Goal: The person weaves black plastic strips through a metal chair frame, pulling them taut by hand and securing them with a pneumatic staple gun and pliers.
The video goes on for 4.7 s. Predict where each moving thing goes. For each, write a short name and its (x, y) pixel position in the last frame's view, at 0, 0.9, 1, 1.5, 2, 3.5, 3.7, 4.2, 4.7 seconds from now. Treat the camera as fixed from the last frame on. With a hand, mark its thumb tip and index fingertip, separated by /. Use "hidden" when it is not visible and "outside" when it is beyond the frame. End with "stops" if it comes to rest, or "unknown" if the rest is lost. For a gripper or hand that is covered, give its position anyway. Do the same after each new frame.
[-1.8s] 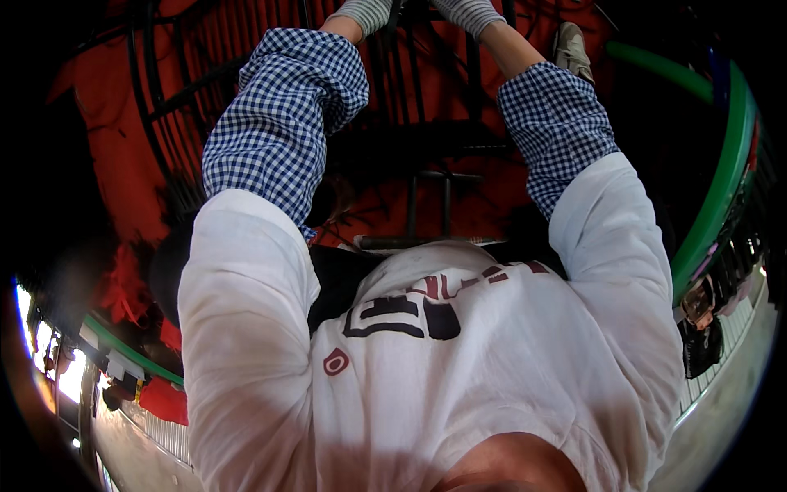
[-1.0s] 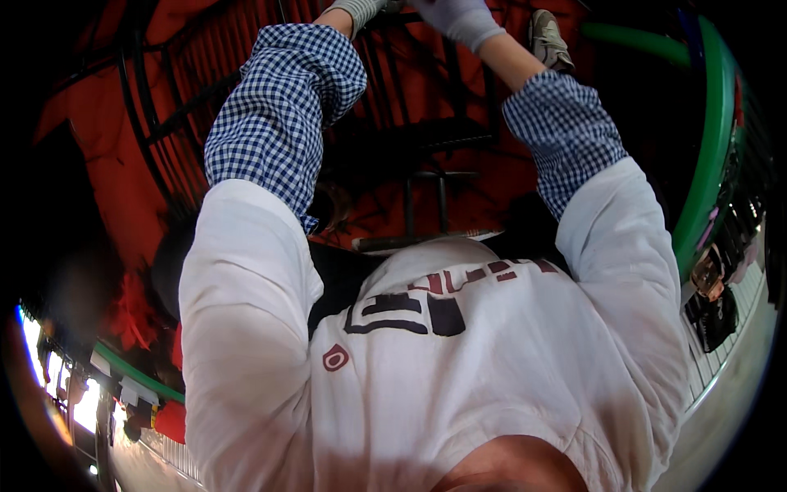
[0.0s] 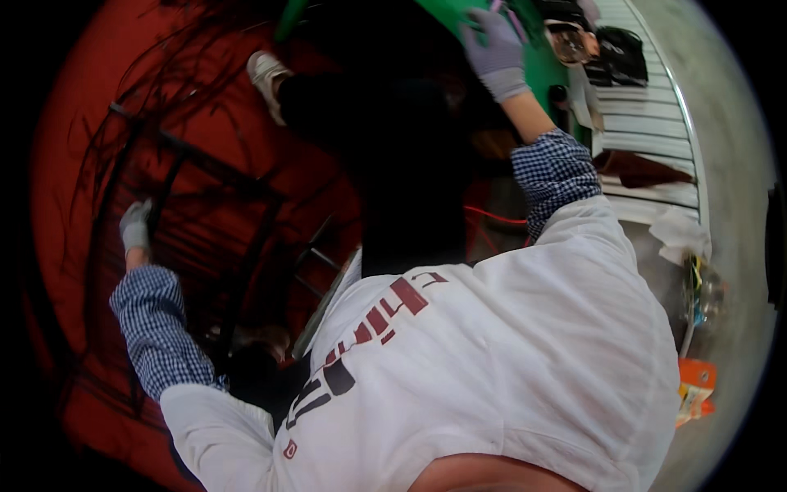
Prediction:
black metal chair frame: (172, 252) (169, 285) (172, 285) (175, 302) (189, 299) (177, 280) (186, 271) (170, 242) (173, 250)
pneumatic staple gun with orange hose: (559, 103) (542, 6) outside (152, 194) (168, 182) (145, 116) outside (544, 57) hidden
pink-handled pliers: (505, 16) hidden hidden hidden hidden hidden hidden (504, 16) (488, 19)
left hand: (148, 196)/(148, 201) (150, 194)/(151, 208) (155, 191)/(156, 200) (162, 190)/(162, 198) (166, 184)/(167, 191) (154, 189)/(162, 203) (170, 192)/(169, 191) (159, 204)/(155, 210) (156, 224)/(149, 224)
right hand: (463, 24)/(468, 6) (549, 37)/(548, 24) outside (203, 182)/(192, 166) (209, 173)/(201, 157) (215, 89)/(220, 64) outside (539, 67)/(551, 65) (480, 11)/(497, 14)

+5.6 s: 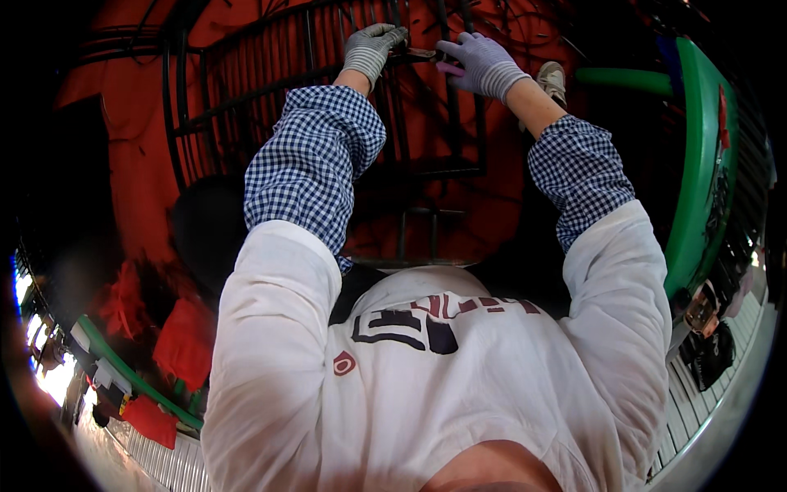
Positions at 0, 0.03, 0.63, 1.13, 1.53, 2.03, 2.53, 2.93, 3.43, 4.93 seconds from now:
black metal chair frame: (332, 98) (332, 99) (337, 102) (334, 86) (344, 61) (308, 90) (317, 103) (320, 129) (335, 207) (319, 280)
pink-handled pliers: (433, 58) (432, 58) (456, 22) (722, 160) (721, 228) stops
left hand: (405, 29)/(404, 30) (405, 28)/(404, 30) outside (346, 45)/(325, 66) (377, 53)/(342, 61) (373, 106)/(336, 97) (371, 113)/(349, 106) outside outside (384, 49)/(391, 7)
right hand: (444, 69)/(442, 42) (444, 70)/(441, 42) (478, 32)/(477, 13) (711, 136)/(723, 145) (692, 103)/(699, 97) outside (577, 53)/(548, 66) (562, 76)/(531, 92) (431, 113)/(441, 80) (520, 190)/(537, 151)

